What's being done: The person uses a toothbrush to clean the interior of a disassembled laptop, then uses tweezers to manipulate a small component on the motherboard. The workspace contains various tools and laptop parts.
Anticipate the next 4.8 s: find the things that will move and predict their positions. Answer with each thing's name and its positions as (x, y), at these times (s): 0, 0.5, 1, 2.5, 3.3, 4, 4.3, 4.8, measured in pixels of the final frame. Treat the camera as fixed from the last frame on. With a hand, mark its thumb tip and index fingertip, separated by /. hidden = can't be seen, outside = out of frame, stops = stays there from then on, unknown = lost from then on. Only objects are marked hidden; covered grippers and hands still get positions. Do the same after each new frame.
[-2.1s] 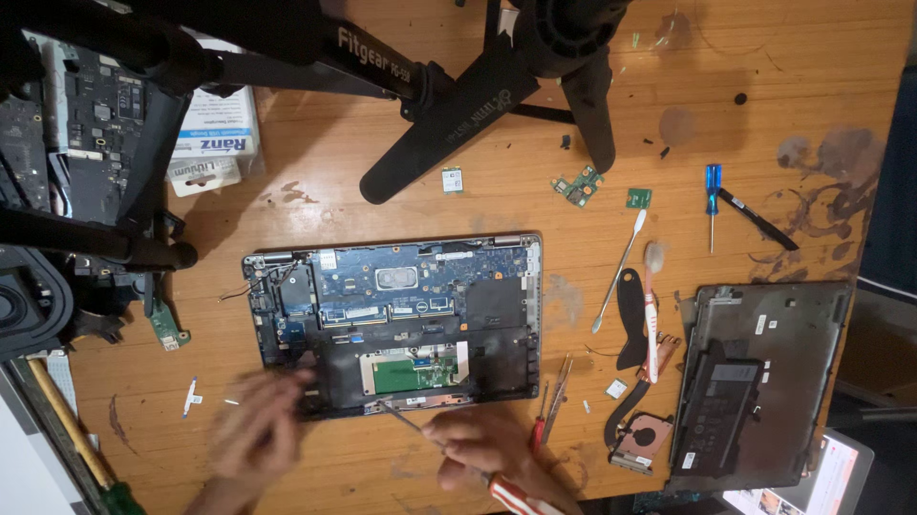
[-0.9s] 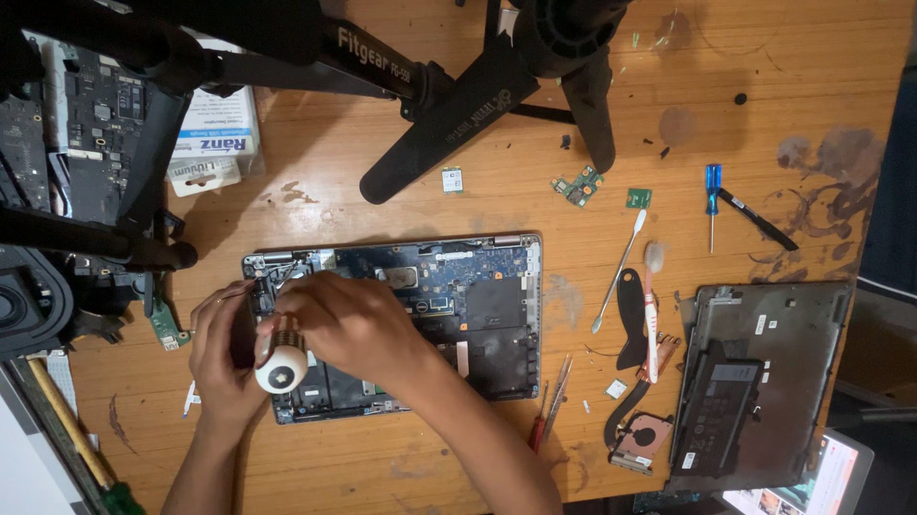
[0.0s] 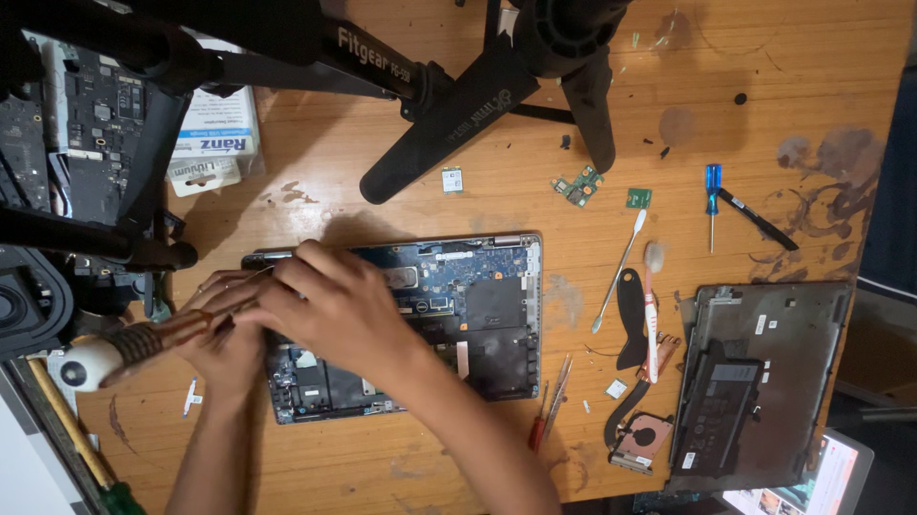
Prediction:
screwdriver with stars-and-stripes handle: (150, 340) (179, 361) (190, 339) (510, 407) (561, 395) (541, 411) (488, 416) (282, 330)
left hand: (262, 296)/(258, 286) (264, 311)/(250, 294) (267, 308)/(264, 287) (246, 286)/(232, 263) (285, 265)/(279, 253) (298, 303)/(306, 298) (307, 294)/(297, 270) (292, 315)/(263, 251)
right hand: (243, 323)/(268, 295) (246, 324)/(255, 312) (261, 301)/(237, 307) (494, 419)/(514, 403) (550, 405)/(561, 394) (534, 412)/(550, 401) (495, 424)/(502, 409) (330, 318)/(305, 285)

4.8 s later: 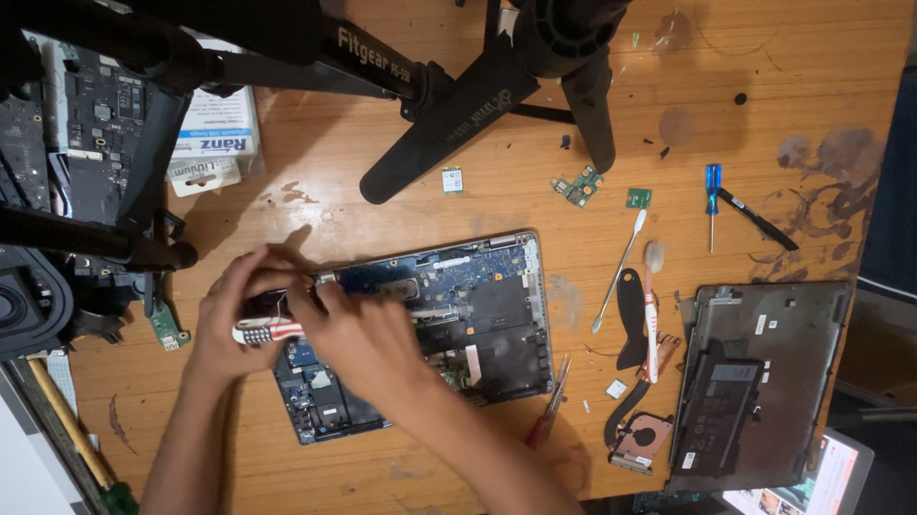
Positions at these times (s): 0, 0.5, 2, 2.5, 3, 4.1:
screwdriver with stars-and-stripes handle: (284, 329) (300, 289) (356, 345) (292, 318) (283, 332) (705, 388)
left hand: (294, 314)/(264, 249) (286, 308)/(230, 240) (294, 311)/(265, 255) (285, 319)/(256, 256) (302, 333)/(272, 257) (307, 312)/(302, 280)
right hand: (332, 317)/(307, 284) (340, 304)/(332, 277) (375, 327)/(363, 301) (335, 307)/(314, 283) (326, 308)/(332, 299) (686, 419)/(717, 399)

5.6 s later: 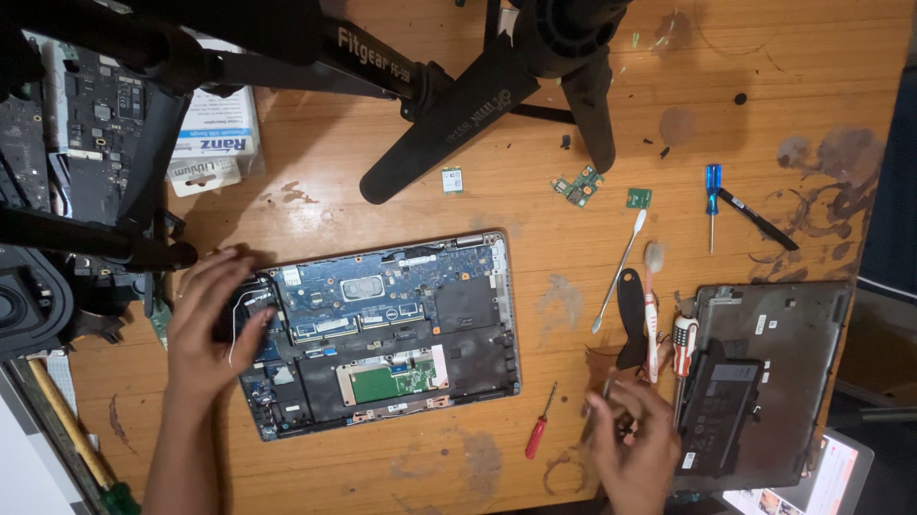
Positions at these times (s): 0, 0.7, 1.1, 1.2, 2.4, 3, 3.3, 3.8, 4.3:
metal tweezers: (599, 403) (285, 245) (318, 265) (321, 270) (304, 275) (307, 269) (307, 272) (267, 292) hidden
left hand: (274, 308)/(249, 267) (267, 311)/(259, 302) (268, 311)/(263, 303) (268, 310)/(263, 302) (267, 308)/(259, 299) (266, 303)/(262, 291) (256, 298)/(255, 288) (260, 296)/(249, 281) (243, 306)/(250, 295)
right hand: (592, 395)/(605, 385) (270, 303)/(261, 299) (300, 290)/(289, 264) (304, 294)/(293, 263) (285, 283)/(288, 268) (284, 275)/(291, 268) (286, 278)/(290, 269) (274, 290)/(281, 276) (267, 301)/(273, 293)

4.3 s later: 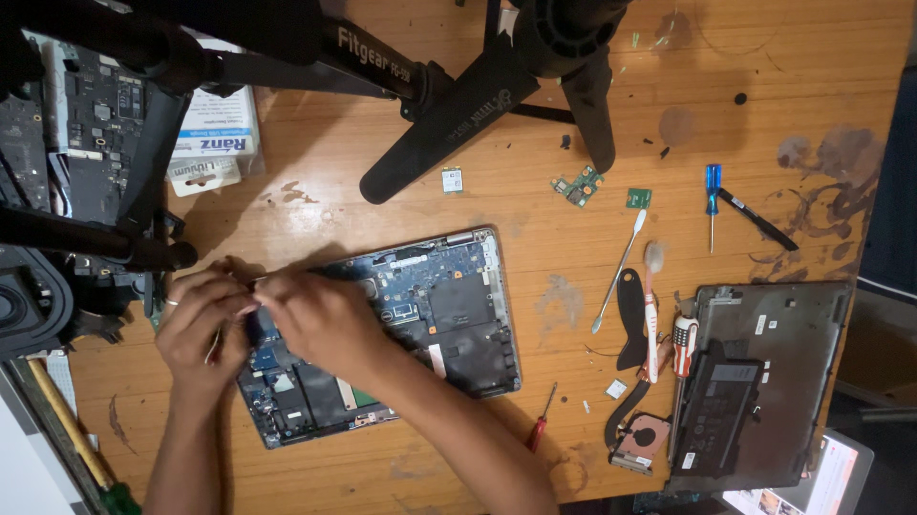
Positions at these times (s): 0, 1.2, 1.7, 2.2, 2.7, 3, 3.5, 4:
metal tweezers: hidden (272, 292) (300, 285) (230, 313) (224, 297) (215, 295) (225, 326) (246, 319)
left hand: (242, 304)/(249, 293) (247, 301)/(245, 292) (238, 287)/(222, 259) (232, 280)/(213, 259) (234, 295)/(237, 280) (238, 292)/(222, 277) (237, 290)/(240, 288) (236, 307)/(248, 284)
right hand: (267, 299)/(273, 291) (264, 297)/(274, 282) (286, 294)/(279, 284) (269, 285)/(252, 272) (278, 303)/(276, 280) (258, 313)/(269, 316) (271, 320)/(269, 306) (283, 318)/(274, 296)

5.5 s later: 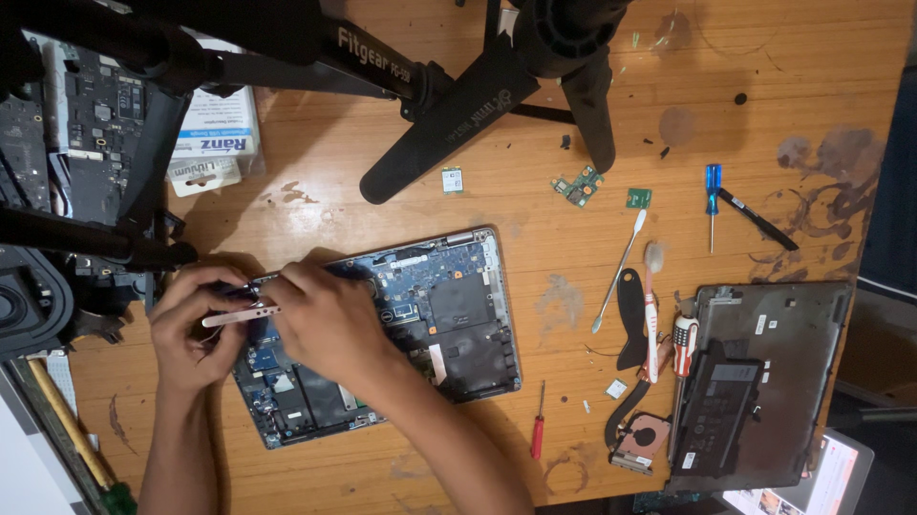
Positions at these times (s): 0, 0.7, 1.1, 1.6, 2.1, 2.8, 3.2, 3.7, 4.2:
left hand: (237, 314)/(242, 304) (235, 323)/(244, 307) (244, 308)/(244, 293) (243, 296)/(248, 286) (249, 302)/(250, 286) (255, 309)/(256, 293) (261, 306)/(256, 292) (248, 303)/(254, 293) (247, 296)/(244, 288)
right hand: (281, 312)/(274, 294) (287, 304)/(273, 292) (285, 305)/(272, 287) (277, 299)/(266, 285) (284, 305)/(259, 272) (256, 301)/(268, 291) (258, 304)/(254, 294) (290, 294)/(277, 288) (297, 315)/(286, 297)

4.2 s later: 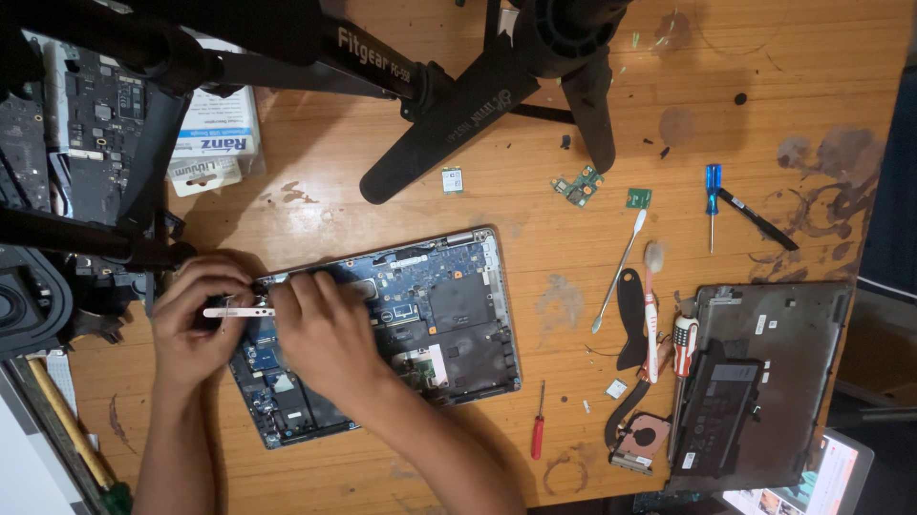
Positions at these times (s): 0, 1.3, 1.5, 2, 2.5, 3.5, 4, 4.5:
metal tweezers: (239, 312) (235, 339) (237, 342) (255, 350) (261, 364) (252, 344) (255, 351) (252, 339)
left hand: (247, 296)/(244, 288) (262, 307)/(256, 293) (260, 310)/(251, 296) (265, 312)/(258, 298) (260, 316)/(250, 305) (258, 314)/(255, 297) (247, 309)/(249, 290) (233, 325)/(231, 313)
right hand: (297, 315)/(286, 297) (287, 330)/(286, 323) (278, 322)/(273, 313) (290, 344)/(283, 326) (284, 350)/(275, 338) (287, 342)/(274, 323) (295, 334)/(274, 319) (305, 338)/(264, 306)

